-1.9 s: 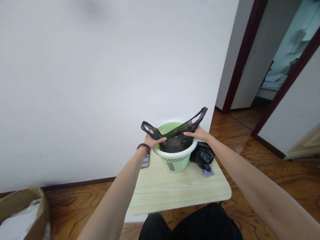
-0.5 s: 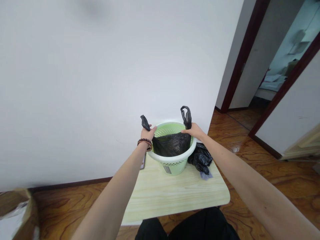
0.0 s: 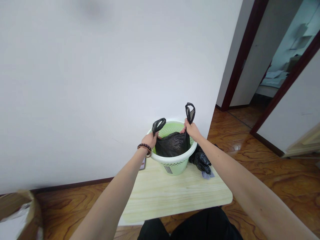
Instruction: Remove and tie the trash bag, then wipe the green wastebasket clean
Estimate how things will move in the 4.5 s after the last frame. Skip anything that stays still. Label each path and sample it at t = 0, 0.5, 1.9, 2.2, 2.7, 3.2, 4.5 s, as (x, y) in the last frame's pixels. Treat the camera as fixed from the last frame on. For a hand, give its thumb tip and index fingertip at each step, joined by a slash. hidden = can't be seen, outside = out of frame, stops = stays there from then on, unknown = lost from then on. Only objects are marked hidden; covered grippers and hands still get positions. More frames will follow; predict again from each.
filled black trash bag: (173, 145) (171, 144) (175, 141) (173, 128) (168, 120) (162, 151) (162, 173)
left hand: (159, 132)/(160, 139) (147, 127)/(152, 134) (154, 121)/(161, 130) (145, 89)/(154, 100) (129, 61)/(141, 75) (136, 70)/(142, 87) (143, 123)/(145, 132)
right hand: (185, 119)/(184, 128) (194, 115)/(191, 124) (195, 109)/(192, 119) (205, 80)/(198, 93) (205, 52)/(195, 72) (182, 72)/(179, 89) (170, 119)/(171, 128)

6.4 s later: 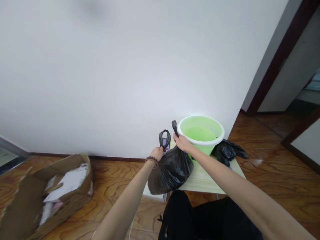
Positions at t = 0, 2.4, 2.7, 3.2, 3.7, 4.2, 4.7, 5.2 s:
left hand: (164, 148)/(164, 153) (172, 145)/(169, 150) (170, 141)/(169, 147) (169, 142)/(170, 144) (168, 142)/(174, 141) (174, 149)/(173, 145) (167, 147)/(170, 146) (170, 146)/(168, 148)
right hand: (173, 134)/(172, 139) (166, 137)/(168, 138) (176, 144)/(173, 136) (177, 145)/(180, 149) (176, 148)/(177, 151) (173, 153)/(176, 156) (178, 139)/(177, 143) (174, 148)/(169, 145)

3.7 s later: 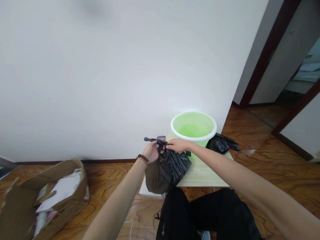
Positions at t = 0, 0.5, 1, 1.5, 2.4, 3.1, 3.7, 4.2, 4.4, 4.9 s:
left hand: (159, 142)/(165, 140) (165, 149)/(164, 144) (158, 147)/(160, 145) (160, 146)/(158, 148) (158, 148)/(156, 153) (146, 153)/(147, 158) (162, 161)/(160, 157) (161, 157)/(159, 159) stops
right hand: (167, 148)/(168, 150) (164, 152)/(168, 156) (169, 138)/(168, 142) (165, 147)/(160, 145) (169, 141)/(171, 146) (186, 151)/(186, 154) (177, 164)/(173, 153) (169, 157)/(169, 159) (170, 153)/(169, 156) (170, 155)/(168, 155)

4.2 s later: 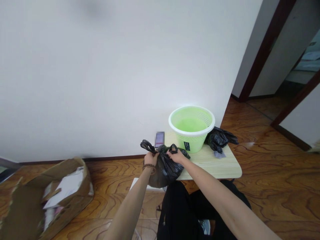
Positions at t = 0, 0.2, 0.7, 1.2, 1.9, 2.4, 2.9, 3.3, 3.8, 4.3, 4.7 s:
left hand: (159, 152)/(157, 154) (159, 151)/(157, 154) (159, 150)/(158, 153) (150, 146)/(154, 147) (154, 147)/(155, 149) (153, 147)/(154, 149) (155, 148)/(155, 149) (155, 148)/(155, 149) (157, 150)/(158, 153) (166, 157)/(167, 155) (154, 150)/(155, 152)
right hand: (167, 152)/(167, 154) (168, 149)/(167, 151) (168, 151)/(166, 150) (169, 145)/(168, 148) (174, 142)/(176, 148) (174, 142)/(174, 147) (174, 143)/(175, 147) (174, 147)/(174, 150) (171, 145)/(174, 151) (166, 145)/(168, 151) (172, 141)/(172, 148)

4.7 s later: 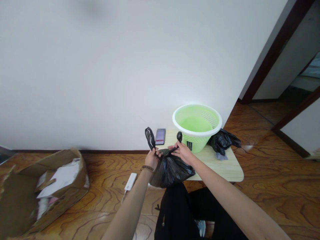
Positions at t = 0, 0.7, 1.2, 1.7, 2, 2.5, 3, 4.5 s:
left hand: (156, 148)/(157, 150) (170, 156)/(168, 157) (171, 149)/(169, 156) (165, 147)/(166, 152) (167, 147)/(169, 148) (169, 151)/(169, 150) (169, 152)/(169, 150) (166, 152)/(166, 151)
right hand: (177, 141)/(176, 148) (170, 137)/(170, 146) (173, 140)/(172, 143) (176, 151)/(177, 153) (174, 157)/(175, 163) (173, 157)/(176, 161) (173, 160)/(175, 165) (171, 149)/(170, 149)

